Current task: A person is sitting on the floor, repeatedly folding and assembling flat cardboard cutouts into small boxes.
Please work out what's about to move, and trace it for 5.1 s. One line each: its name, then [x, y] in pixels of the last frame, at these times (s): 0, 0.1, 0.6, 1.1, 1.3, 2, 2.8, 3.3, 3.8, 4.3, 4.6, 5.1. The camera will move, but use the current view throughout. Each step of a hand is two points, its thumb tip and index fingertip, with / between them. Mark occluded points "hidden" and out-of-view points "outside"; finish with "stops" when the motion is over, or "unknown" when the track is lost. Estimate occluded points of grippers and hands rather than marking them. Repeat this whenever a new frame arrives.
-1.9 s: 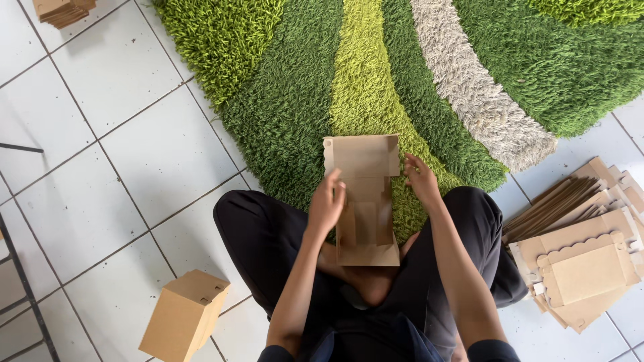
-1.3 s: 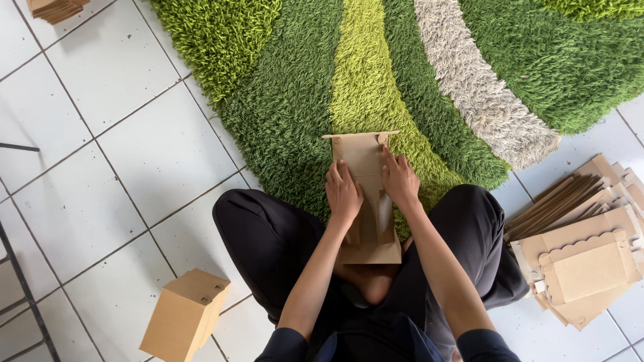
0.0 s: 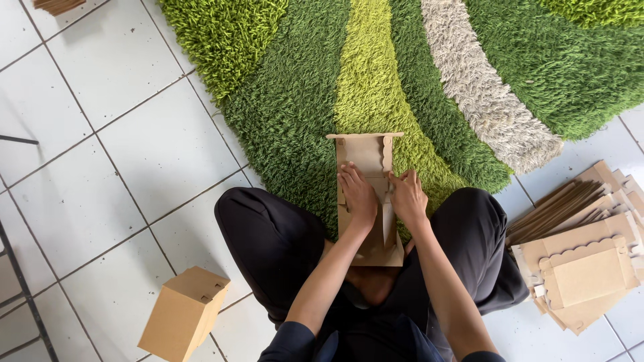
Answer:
brown cardboard box cutout with scalloped flaps: [369, 198] [370, 199] [367, 199] [367, 196] [367, 196] [368, 197] [371, 191] [362, 151] [363, 155] [367, 151] stops
left hand: [366, 185]/[350, 166] [366, 186]/[351, 165] [380, 200]/[365, 185] [377, 195]/[361, 174] [371, 196]/[357, 174] [366, 198]/[356, 173] [334, 203]/[338, 186] [346, 199]/[354, 184] [341, 219]/[346, 190] [329, 186]/[333, 175] [349, 192]/[361, 178] [355, 194]/[337, 164]
right hand: [398, 189]/[389, 176] [395, 188]/[390, 179] [342, 165]/[338, 148] [344, 159]/[341, 139] [344, 163]/[340, 150] [365, 192]/[367, 172] [408, 197]/[403, 178] [386, 194]/[371, 185] [388, 224]/[382, 184] [404, 187]/[413, 170] [393, 203]/[403, 165] [392, 201]/[396, 175]

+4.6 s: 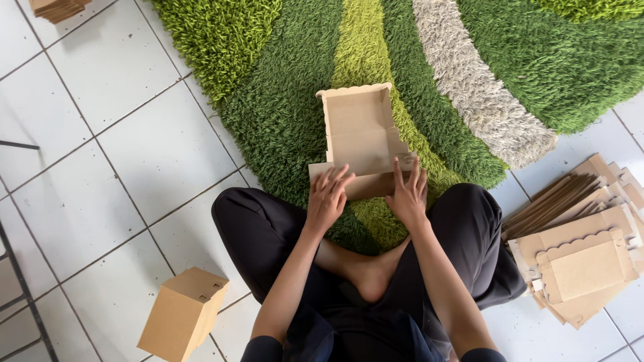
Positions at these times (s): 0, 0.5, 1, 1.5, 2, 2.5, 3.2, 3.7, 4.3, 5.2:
brown cardboard box cutout with scalloped flaps: [360, 149] [360, 148] [361, 153] [362, 157] [359, 162] [361, 171] stops
left hand: [344, 189]/[355, 175] [350, 191]/[332, 162] [325, 179]/[328, 175] [316, 173]/[307, 169] [312, 171]/[304, 169] [317, 186]/[305, 173] [336, 180]/[333, 159] [358, 166]/[354, 145] [354, 167]/[339, 145] [353, 165]/[337, 145]
right hand: [388, 199]/[397, 161] [387, 197]/[391, 172] [396, 176]/[400, 173] [404, 154]/[407, 143] [391, 159]/[405, 160] [394, 168]/[406, 141] [375, 168]/[374, 147] [361, 166]/[361, 143] [379, 157]/[384, 142] [364, 153]/[366, 139]

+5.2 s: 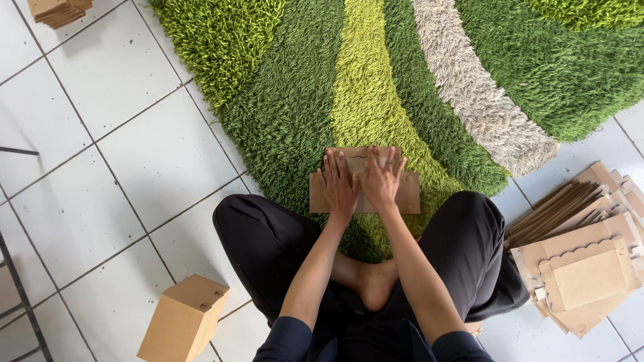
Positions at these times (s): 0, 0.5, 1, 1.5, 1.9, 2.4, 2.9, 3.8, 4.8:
brown cardboard box cutout with scalloped flaps: [363, 181] [364, 181] [366, 182] [365, 181] [365, 182] [365, 182] [355, 179] [360, 150] [362, 156]
left hand: [356, 172]/[340, 152] [355, 173]/[341, 153] [354, 176]/[341, 154] [357, 172]/[347, 156] [357, 173]/[348, 156] [357, 173]/[348, 155] [312, 185]/[312, 169] [298, 187]/[301, 181] [330, 184]/[321, 168]
right hand: [367, 160]/[369, 146] [344, 156]/[345, 144] [341, 155]/[342, 147] [367, 158]/[365, 148] [383, 159]/[384, 149] [372, 163]/[373, 152] [381, 173]/[384, 162] [364, 193]/[365, 167] [398, 188]/[418, 169]

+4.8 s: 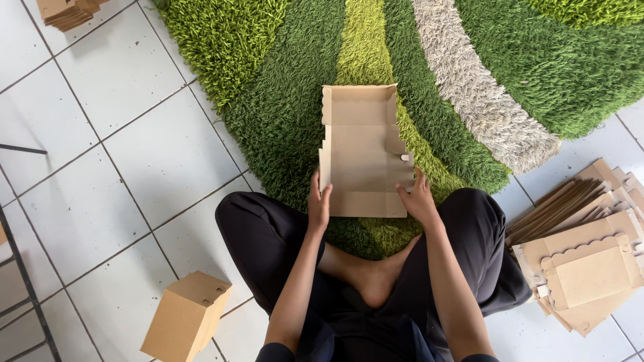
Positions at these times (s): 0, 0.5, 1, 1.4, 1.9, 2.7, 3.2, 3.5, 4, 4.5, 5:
left hand: [330, 182]/[321, 166] [335, 200]/[344, 174] [371, 207]/[353, 177] [373, 209]/[360, 184] stops
right hand: [397, 185]/[417, 167] [387, 187]/[392, 175] [373, 200]/[371, 183] [373, 201]/[378, 177] [374, 197]/[380, 177] [381, 186]/[385, 166] [383, 168]/[386, 152] [387, 161]/[386, 143] [386, 180]/[386, 160] [383, 201]/[385, 181] [386, 235]/[385, 208]

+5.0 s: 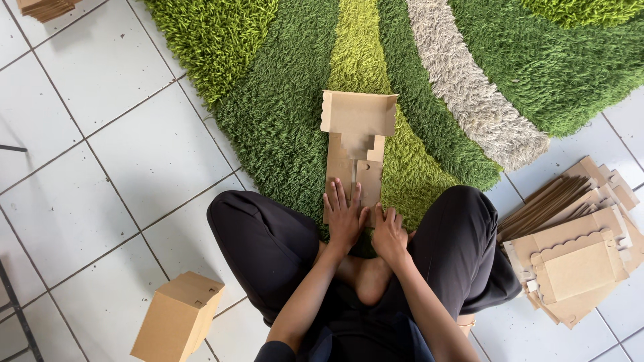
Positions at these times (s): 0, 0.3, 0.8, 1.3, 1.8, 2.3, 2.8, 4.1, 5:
brown cardboard box cutout with scalloped flaps: [356, 157] [356, 157] [359, 171] [361, 171] [362, 172] [360, 170] [358, 171] [359, 167] [355, 163]
left hand: [369, 206]/[358, 182] [368, 207]/[358, 183] [370, 221]/[357, 200] [369, 227]/[359, 206] [368, 228]/[360, 209] [363, 229]/[357, 212] [358, 229]/[357, 212] [313, 191]/[318, 176] [328, 176]/[329, 154]
right hand: [380, 233]/[380, 206] [377, 249]/[377, 226] [347, 204]/[347, 195] [333, 168]/[337, 149] [334, 168]/[337, 148] [332, 193]/[332, 179] [370, 219]/[361, 196] [367, 198]/[362, 172] [356, 237]/[353, 191]

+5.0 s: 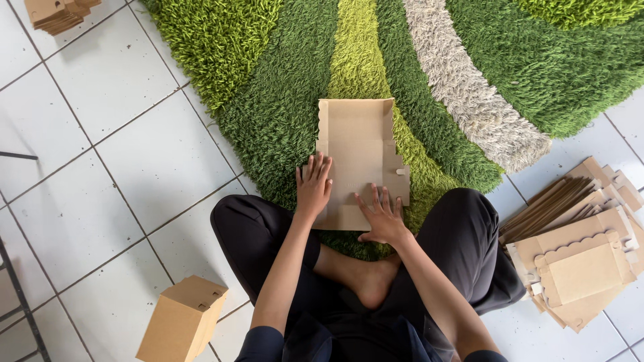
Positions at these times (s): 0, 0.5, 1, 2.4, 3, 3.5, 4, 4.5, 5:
brown cardboard box cutout with scalloped flaps: [356, 166] [355, 157] [355, 158] [354, 187] stops
left hand: [329, 179]/[330, 158] [331, 193]/[341, 185] [332, 210]/[346, 183] [309, 183]/[305, 173] [333, 180]/[343, 157] [349, 180]/[342, 159] [351, 178]/[337, 158] [342, 176]/[333, 156] [343, 176]/[329, 155]
right hand: [358, 240]/[354, 195] [371, 196]/[372, 190] [372, 209]/[369, 186] [389, 184]/[404, 183] [380, 180]/[368, 149] [347, 170]/[347, 154] [362, 169]/[359, 152] [363, 173]/[377, 153] [364, 171]/[376, 151]

